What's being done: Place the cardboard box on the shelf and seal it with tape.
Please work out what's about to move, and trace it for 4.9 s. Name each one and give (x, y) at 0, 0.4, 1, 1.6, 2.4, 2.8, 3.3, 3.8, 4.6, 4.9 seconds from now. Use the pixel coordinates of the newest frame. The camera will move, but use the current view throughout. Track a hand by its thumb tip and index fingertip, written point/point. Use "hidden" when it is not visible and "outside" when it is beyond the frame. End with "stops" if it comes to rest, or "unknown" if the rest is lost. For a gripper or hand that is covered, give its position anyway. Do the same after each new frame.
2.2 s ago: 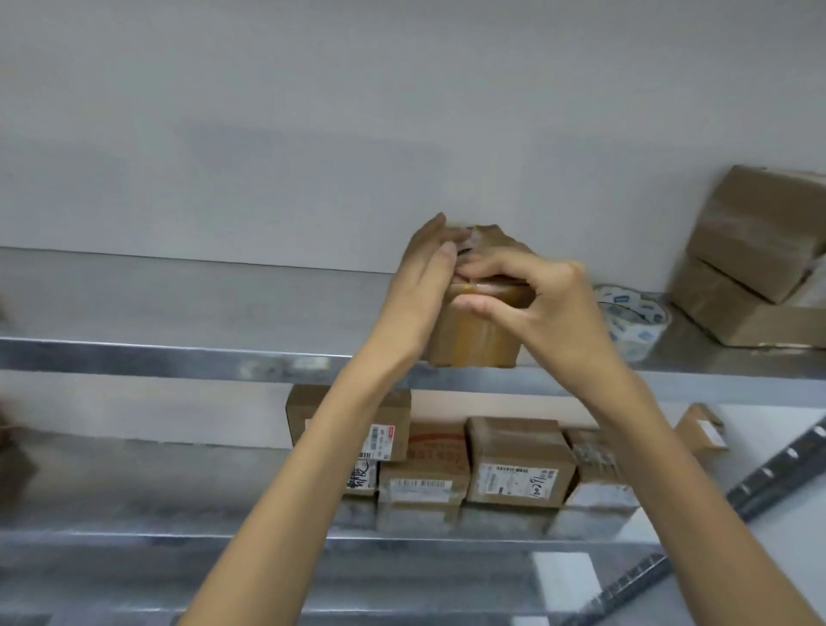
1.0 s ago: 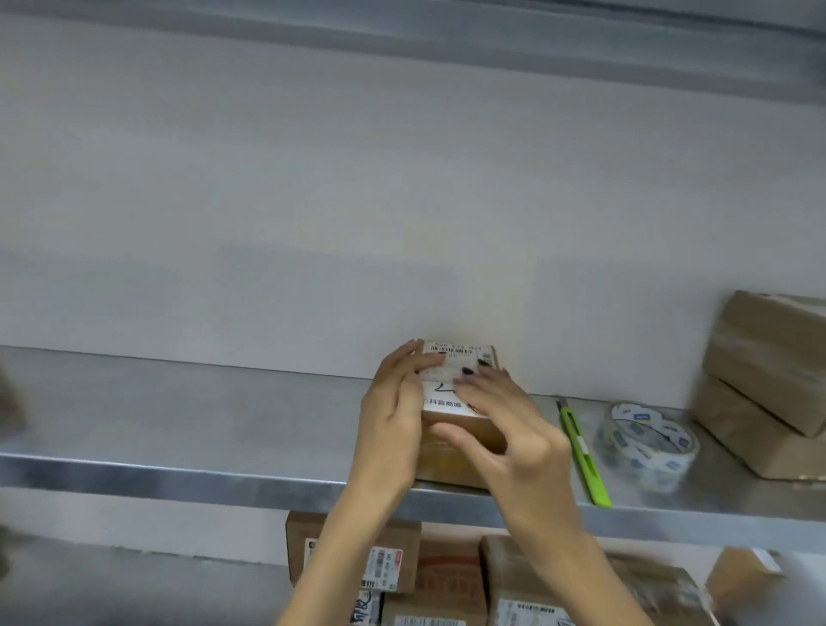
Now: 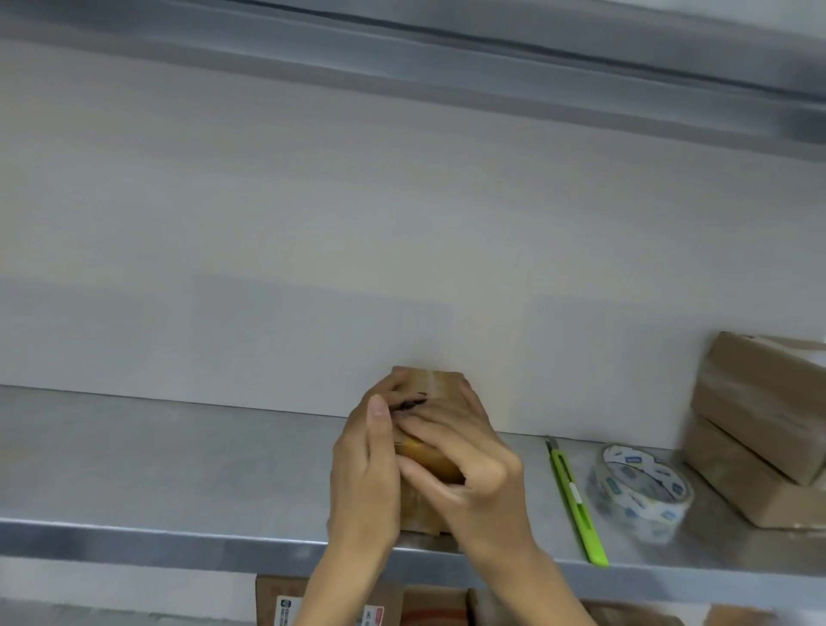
small cardboard box with yellow tape: (426, 445) (433, 444) (433, 446) (453, 448) outside outside outside (514, 615) (469, 611) (469, 610)
left hand: (374, 395)/(416, 378) (390, 409)/(424, 399) (392, 397)/(423, 387) (380, 388)/(398, 387) outside outside outside outside/(463, 597) outside/(437, 568) outside/(436, 574)
right hand: (394, 439)/(404, 416) (418, 450)/(456, 401) (447, 496)/(449, 502) (484, 481)/(514, 422) outside/(672, 594) outside outside (560, 609)/(549, 576) (508, 586)/(502, 603) (509, 586)/(505, 595)

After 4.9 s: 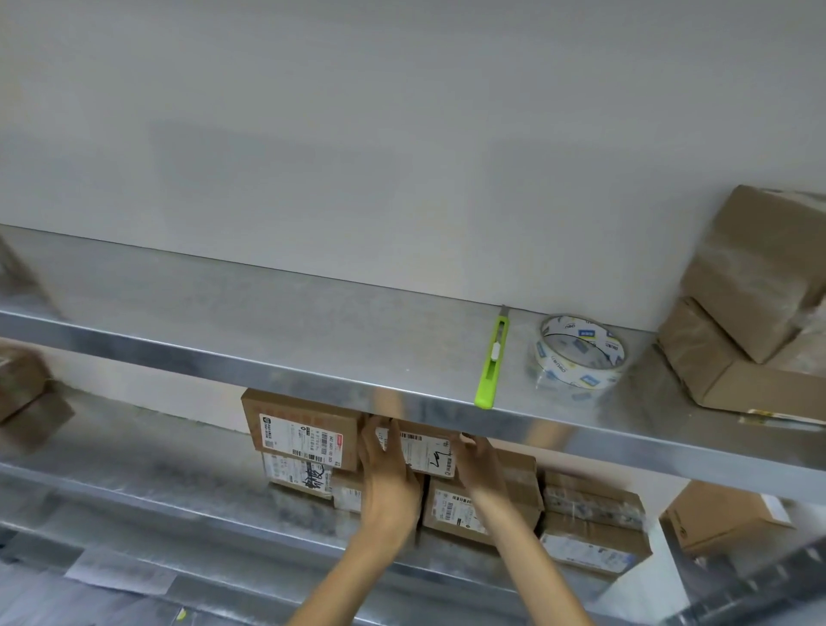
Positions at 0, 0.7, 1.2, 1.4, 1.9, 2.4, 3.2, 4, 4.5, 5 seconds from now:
larger cardboard box with label and hole: (767, 274) (767, 274) (767, 274) (767, 274) (792, 278) (755, 245) (374, 249) (355, 290) (369, 294) (393, 286)
left hand: (388, 474)/(393, 418) (413, 454)/(427, 424) (634, 496)/(650, 528) outside outside outside (259, 290)/(188, 148) (245, 218)/(270, 183) (240, 229)/(270, 187) (244, 221)/(278, 191)
right hand: (454, 435)/(451, 442) (467, 426)/(465, 446) (814, 558)/(781, 555) outside outside outside (566, 345)/(572, 271) (417, 245)/(403, 220) (415, 251)/(403, 223) (426, 256)/(409, 232)

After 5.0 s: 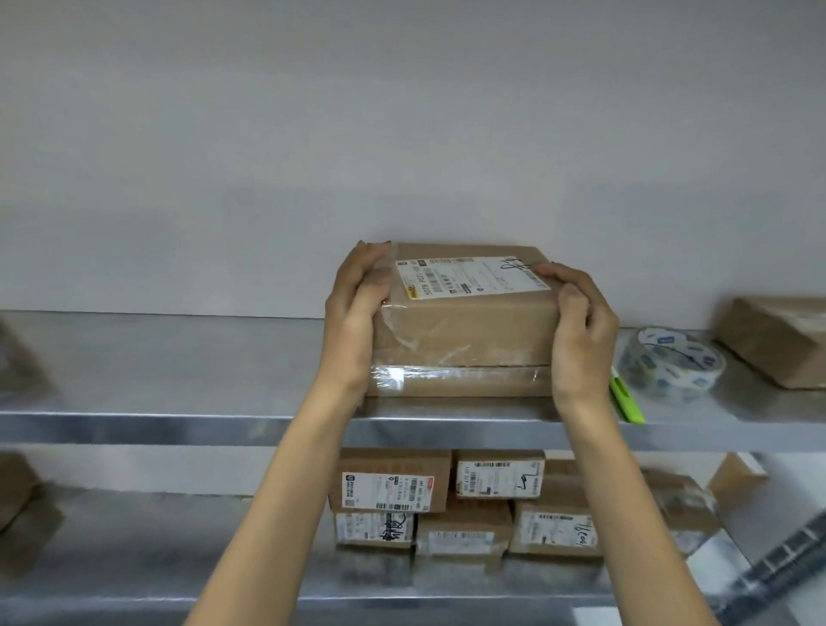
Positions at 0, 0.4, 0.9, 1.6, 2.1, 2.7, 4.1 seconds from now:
larger cardboard box with label and hole: (465, 320) (465, 321) (462, 321) (480, 281) (471, 313) (489, 310) (508, 314)
roll of clear tape: (674, 360) (674, 360) (674, 360) (674, 360) (674, 360) (674, 360) (639, 411)
left hand: (386, 280)/(395, 246) (385, 283)/(398, 249) (395, 283)/(369, 253) (386, 334)/(369, 245) (384, 355)/(363, 283) (418, 371)/(360, 256) (388, 317)/(382, 258)
right hand: (565, 292)/(533, 271) (567, 291)/(536, 269) (567, 289)/(564, 254) (558, 330)/(617, 231) (532, 359)/(572, 275) (632, 347)/(640, 295) (649, 442)/(652, 367)

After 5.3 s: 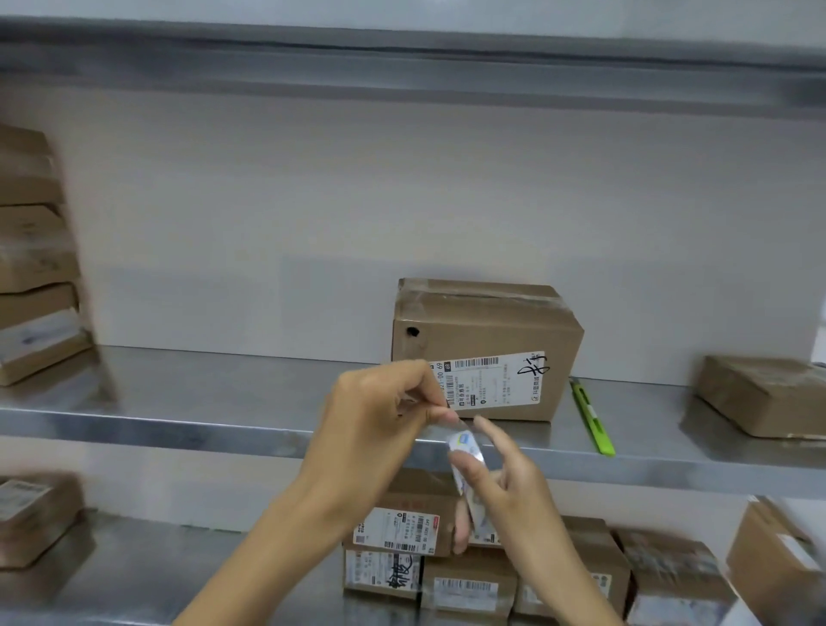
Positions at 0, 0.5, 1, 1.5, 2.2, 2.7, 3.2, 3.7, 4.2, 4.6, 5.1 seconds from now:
larger cardboard box with label and hole: (485, 351) (485, 351) (485, 351) (482, 347) (505, 346) (493, 342) (493, 343) (450, 357) (478, 391) stops
roll of clear tape: (471, 480) (444, 463) (415, 415) (411, 403) (423, 409) (435, 388) (439, 385) (468, 329) (456, 322) (519, 347) (591, 408)
left hand: (448, 409)/(439, 415) (429, 297)/(412, 296) (413, 276)/(408, 273) (409, 289)/(406, 267) (444, 305)/(458, 283) (461, 302)/(437, 308) (457, 304)/(444, 277) (431, 274)/(408, 314) (415, 329)/(436, 340) (418, 329)/(422, 348) (408, 333)/(425, 341)
right hand: (445, 454)/(462, 408) (437, 443)/(419, 486) (411, 375)/(385, 419) (405, 365)/(383, 412) (406, 371)/(399, 416) (432, 381)/(411, 409) (433, 394)/(421, 372) (480, 287)/(458, 293) (432, 264)/(425, 275) (466, 296)/(469, 295) (543, 347)/(552, 351)

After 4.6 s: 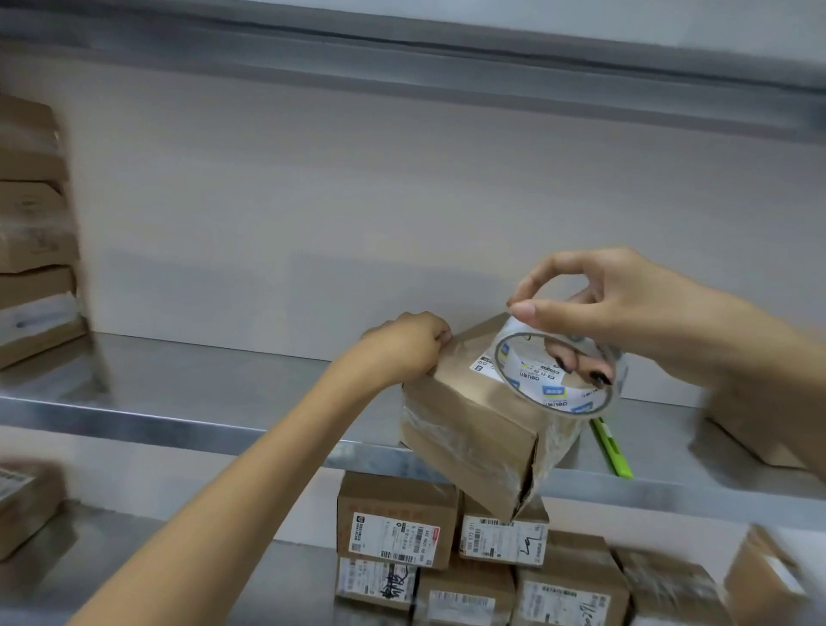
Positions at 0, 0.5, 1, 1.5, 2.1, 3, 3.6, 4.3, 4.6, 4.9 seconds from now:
larger cardboard box with label and hole: (488, 413) (495, 409) (506, 407) (510, 407) (509, 384) (462, 376) (469, 375) (466, 369) (514, 379) (518, 398)
roll of clear tape: (559, 365) (631, 434) (621, 477) (626, 464) (607, 380) (571, 286) (581, 395) (569, 383) (564, 296) (487, 336)
left hand: (435, 336)/(438, 355) (425, 339)/(441, 348) (439, 337)/(482, 311) (536, 383)/(510, 339) (496, 393)/(506, 323) (461, 370)/(450, 316) (459, 375)/(455, 320) (497, 392)/(491, 300) (498, 380)/(467, 311) (499, 399)/(457, 306)
right hand: (505, 307)/(505, 306) (582, 366)/(587, 369) (565, 405)/(577, 411) (560, 395)/(574, 403) (700, 396)/(629, 340) (502, 233)/(553, 273) (528, 351)/(590, 358) (564, 318)/(560, 385) (578, 256)/(539, 297) (439, 279)/(464, 330)

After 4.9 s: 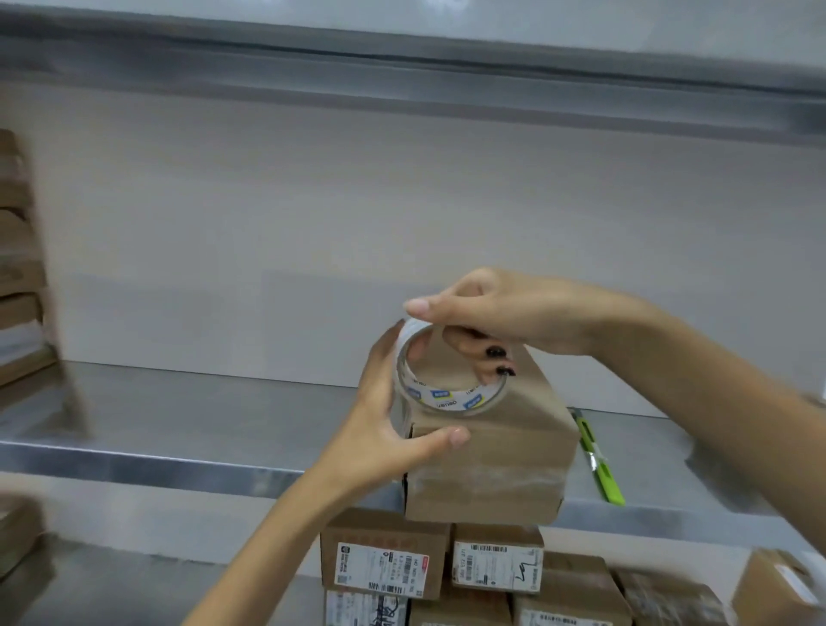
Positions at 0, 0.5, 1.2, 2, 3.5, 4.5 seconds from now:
larger cardboard box with label and hole: (488, 432) (492, 424) (492, 421) (476, 408) (478, 403) (545, 446)
roll of clear tape: (452, 365) (578, 371) (642, 448) (621, 416) (616, 436) (528, 374)
left hand: (472, 430)/(429, 328) (466, 421)/(465, 378) (466, 420)/(470, 377) (505, 440)/(498, 340) (458, 382)/(462, 354) (488, 442)/(460, 348)
right hand: (399, 305)/(426, 360) (514, 326)/(594, 355) (575, 408)/(651, 410) (658, 379)/(626, 424) (549, 398)/(618, 413) (461, 313)/(525, 373)

